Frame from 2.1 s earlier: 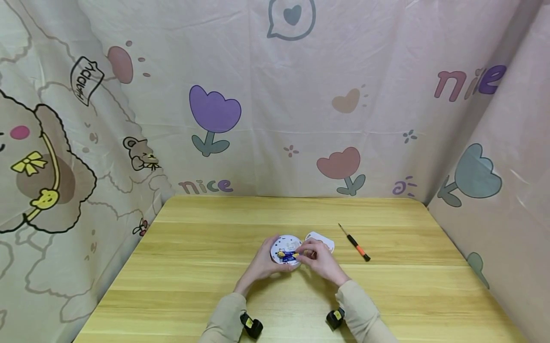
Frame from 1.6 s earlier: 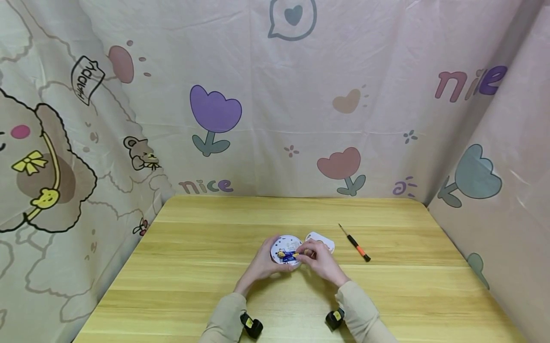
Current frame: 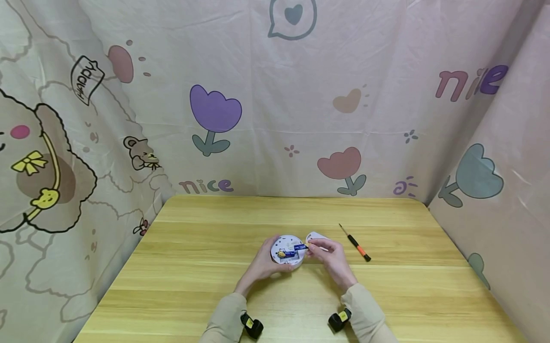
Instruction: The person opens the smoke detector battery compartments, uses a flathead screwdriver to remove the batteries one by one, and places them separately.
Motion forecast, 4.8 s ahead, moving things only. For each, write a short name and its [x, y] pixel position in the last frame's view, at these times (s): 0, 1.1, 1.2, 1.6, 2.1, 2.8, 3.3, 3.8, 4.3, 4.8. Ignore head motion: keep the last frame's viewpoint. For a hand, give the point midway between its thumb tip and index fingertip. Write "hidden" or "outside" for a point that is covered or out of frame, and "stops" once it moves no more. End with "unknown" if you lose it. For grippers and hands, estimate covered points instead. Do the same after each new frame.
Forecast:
blue and yellow battery: [302, 247] [322, 231] [326, 229] [344, 225] [363, 225] [362, 234] stops
right hand: [303, 248] [326, 236] [331, 234] [349, 230] [365, 229] [364, 237] stops

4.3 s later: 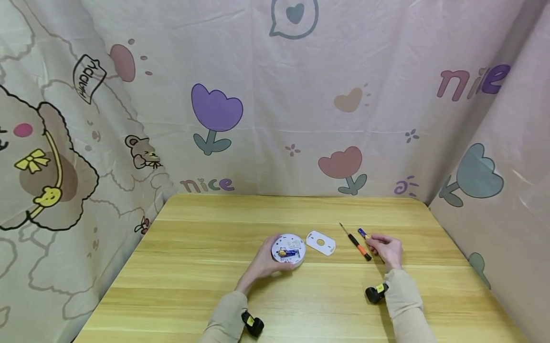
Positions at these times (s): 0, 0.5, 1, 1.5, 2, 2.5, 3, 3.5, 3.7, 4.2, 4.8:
right hand: [366, 240] [366, 240] [365, 236] [348, 235] [333, 237] [319, 242] [304, 246] [293, 251] [290, 252] [284, 255] [283, 256]

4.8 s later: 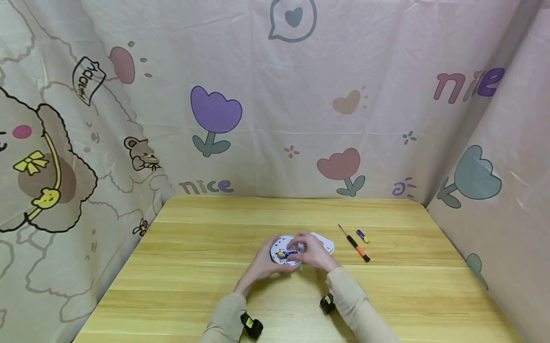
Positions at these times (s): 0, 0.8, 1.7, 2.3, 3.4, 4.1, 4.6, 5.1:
blue and yellow battery: [286, 254] [286, 254] [290, 250] [293, 242] [305, 238] [323, 232] [338, 228] [357, 227]
right hand: [282, 257] [280, 259] [284, 255] [287, 248] [304, 240] [324, 236] [340, 233] [358, 231]

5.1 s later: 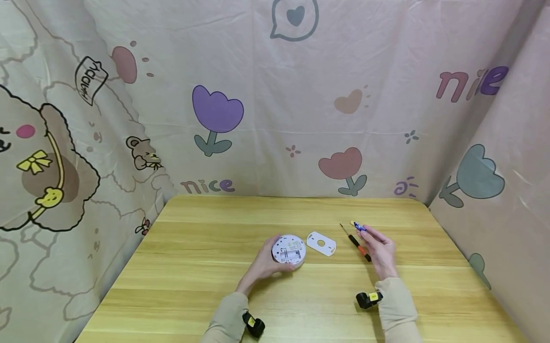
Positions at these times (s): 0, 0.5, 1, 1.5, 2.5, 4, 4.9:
blue and yellow battery: [358, 227] [365, 232] [364, 236] stops
right hand: [360, 231] [366, 234] [365, 241] [365, 243] [363, 245] [363, 243] [328, 242]

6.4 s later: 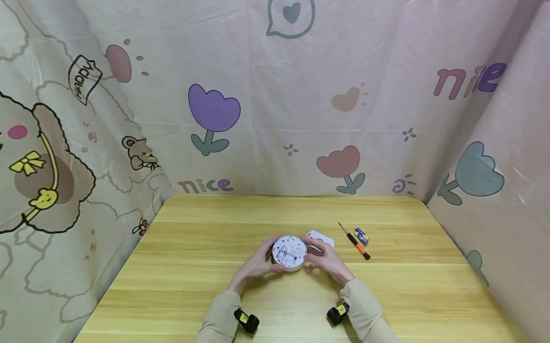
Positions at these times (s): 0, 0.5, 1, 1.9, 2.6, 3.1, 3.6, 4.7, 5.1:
right hand: [297, 251] [295, 253] [296, 256] [296, 257] [296, 258] [295, 258] [298, 255] [317, 237] [318, 241]

